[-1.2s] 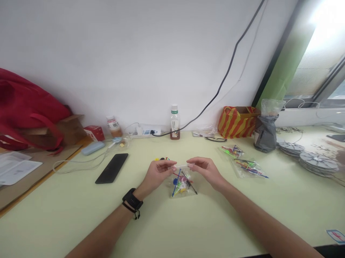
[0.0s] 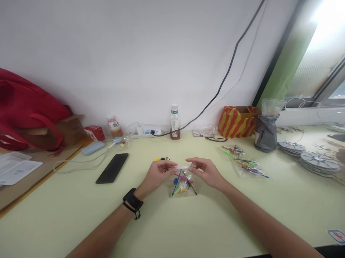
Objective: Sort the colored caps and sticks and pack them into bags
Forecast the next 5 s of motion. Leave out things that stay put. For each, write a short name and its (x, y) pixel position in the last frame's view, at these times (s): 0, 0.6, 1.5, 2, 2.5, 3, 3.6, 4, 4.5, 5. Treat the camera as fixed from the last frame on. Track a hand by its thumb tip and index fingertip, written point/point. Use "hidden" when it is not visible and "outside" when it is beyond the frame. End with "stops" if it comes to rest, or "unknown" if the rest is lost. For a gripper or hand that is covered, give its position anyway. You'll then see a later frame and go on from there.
clear bag of colored caps and sticks: (183, 182) (182, 191) (184, 183) (186, 190) (186, 192) (210, 151) (219, 150) stops
blue cap: hidden hidden hidden hidden hidden (161, 170) (161, 170) (164, 169) (167, 169) (170, 168)
blue stick: hidden hidden hidden hidden hidden (170, 168) (170, 168) (170, 168) (172, 168) (193, 163)
black stick: hidden hidden hidden hidden hidden (165, 169) (165, 169) (165, 169) (172, 172) (175, 170)
left hand: (179, 170)/(179, 168) (181, 174)/(183, 176) (180, 172)/(181, 170) (181, 174)/(180, 179) (182, 176)/(175, 182) (155, 151)/(157, 154) (159, 160)/(162, 158) (162, 171)/(164, 169) (170, 171)/(174, 169) (175, 172)/(175, 160)
right hand: (189, 169)/(186, 166) (186, 174)/(187, 176) (189, 169)/(186, 168) (186, 174)/(186, 178) (192, 177)/(193, 180) (208, 155)/(205, 156) (205, 159)/(202, 153) (179, 178)/(172, 173) (175, 166)/(171, 166) (196, 159)/(194, 159)

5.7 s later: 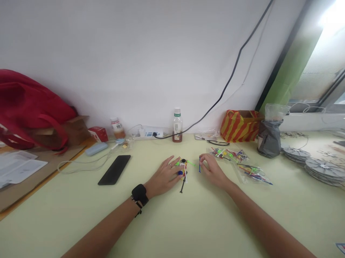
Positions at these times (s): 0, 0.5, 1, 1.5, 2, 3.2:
blue cap: (180, 173) (173, 174) hidden hidden hidden (182, 176)
blue stick: (200, 166) (190, 171) (197, 170) (193, 176) (194, 171) (188, 178)
black stick: (183, 184) (183, 184) (178, 181) (182, 178) (183, 172) hidden
white stick: (187, 173) (187, 173) (195, 176) hidden hidden hidden
left hand: (181, 177)/(186, 169) (175, 175)/(180, 175) (181, 183)/(186, 178) (176, 179)/(180, 181) (175, 176)/(181, 172) (185, 184)/(187, 174)
right hand: (202, 164)/(201, 165) (192, 175)/(187, 170) (199, 172)/(194, 171) (190, 178)/(185, 173) (196, 175)/(193, 171) (188, 177)/(190, 179)

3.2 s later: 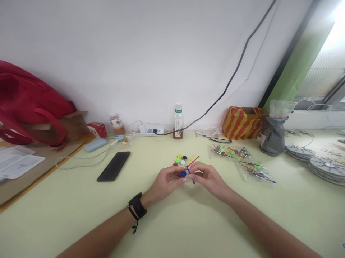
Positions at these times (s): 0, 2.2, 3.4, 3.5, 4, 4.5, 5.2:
blue stick: (190, 175) (183, 178) (188, 178) (188, 177) (186, 176) (187, 176) (185, 174)
left hand: (187, 181)/(189, 171) (185, 179)/(186, 175) (186, 178)/(185, 175) (186, 179)/(185, 175) (185, 177)/(185, 174) stops
right hand: (190, 175)/(192, 176) (228, 232)/(219, 200) (189, 179)/(192, 179) (189, 179)/(190, 178) (193, 180)/(190, 173) (190, 180)/(193, 181) (193, 174)/(200, 190)

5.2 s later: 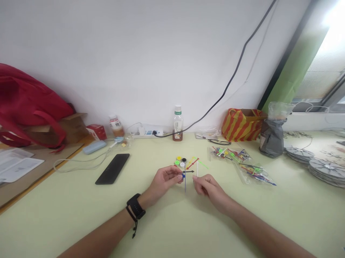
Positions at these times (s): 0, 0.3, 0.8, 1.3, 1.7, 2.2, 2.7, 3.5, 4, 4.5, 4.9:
blue cap: (183, 176) (184, 177) (185, 179) (185, 178) (185, 180) (184, 179) (185, 179) (185, 180) (185, 178) (186, 180) (201, 165)
blue stick: (185, 177) (186, 178) (187, 180) (187, 180) (187, 180) (186, 179) (186, 180) (187, 180) (186, 179) (187, 180) (200, 163)
left hand: (183, 178)/(183, 175) (184, 178)/(183, 176) (184, 180)/(185, 177) (184, 179)/(184, 177) (185, 181)/(184, 178) (184, 179)/(184, 177) (184, 179)/(185, 177) (184, 180)/(185, 177) (184, 180)/(184, 178) (185, 180)/(185, 177) (179, 172)/(179, 170)
right hand: (192, 177)/(200, 193) (191, 180)/(188, 173) (188, 182)/(191, 182) (193, 182)/(193, 185) (189, 183)/(191, 183) (192, 182)/(190, 180) (189, 184)/(187, 179) (188, 182)/(190, 181) (192, 180)/(201, 195) (188, 183)/(186, 181) (204, 168)/(202, 168)

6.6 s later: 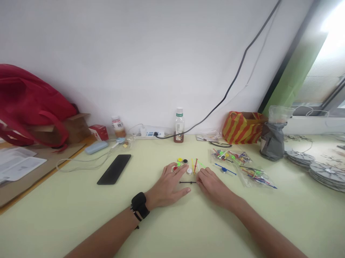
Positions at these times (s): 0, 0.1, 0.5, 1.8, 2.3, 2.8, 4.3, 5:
black cap: (185, 161) (185, 161) (185, 161) (179, 176) (186, 180) (186, 182) (189, 182) (186, 177)
black stick: (189, 182) (190, 177) (194, 164) (196, 168) (191, 179) (188, 182) (192, 183) (190, 179)
white cap: (189, 171) (190, 158) stops
left hand: (188, 189)/(190, 167) (183, 179)/(186, 165) (178, 177)/(181, 174) (183, 180)/(182, 177) (191, 189)/(191, 177) (190, 186)/(188, 181) (189, 184)/(189, 180) (186, 179)/(186, 175)
right hand: (200, 181)/(199, 185) (201, 178)/(200, 183) (202, 169)/(196, 170) (201, 175)/(198, 174) (195, 175)/(193, 178) (194, 177)/(191, 172) (197, 174)/(195, 164) (194, 181)/(196, 157)

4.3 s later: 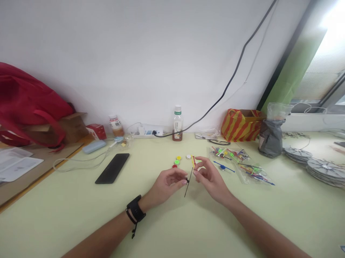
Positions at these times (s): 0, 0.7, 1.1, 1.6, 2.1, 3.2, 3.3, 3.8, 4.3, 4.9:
black cap: (187, 181) (184, 176) (184, 175) (183, 180) (183, 179) (184, 174) stops
black stick: (189, 182) (186, 177) (186, 175) (185, 180) (185, 180) (185, 175) stops
left hand: (187, 182)/(188, 179) (184, 177)/(184, 174) (183, 175)/(183, 172) (184, 177)/(184, 178) (184, 176)/(184, 176) (183, 177)/(184, 173) stops
right hand: (195, 173)/(193, 163) (192, 179)/(195, 156) (193, 183)/(192, 158) (192, 184)/(185, 168) (192, 186)/(186, 180) (191, 180)/(191, 181) (191, 179)/(198, 192) (189, 183)/(186, 170) (190, 180)/(190, 180) (194, 175)/(198, 186)

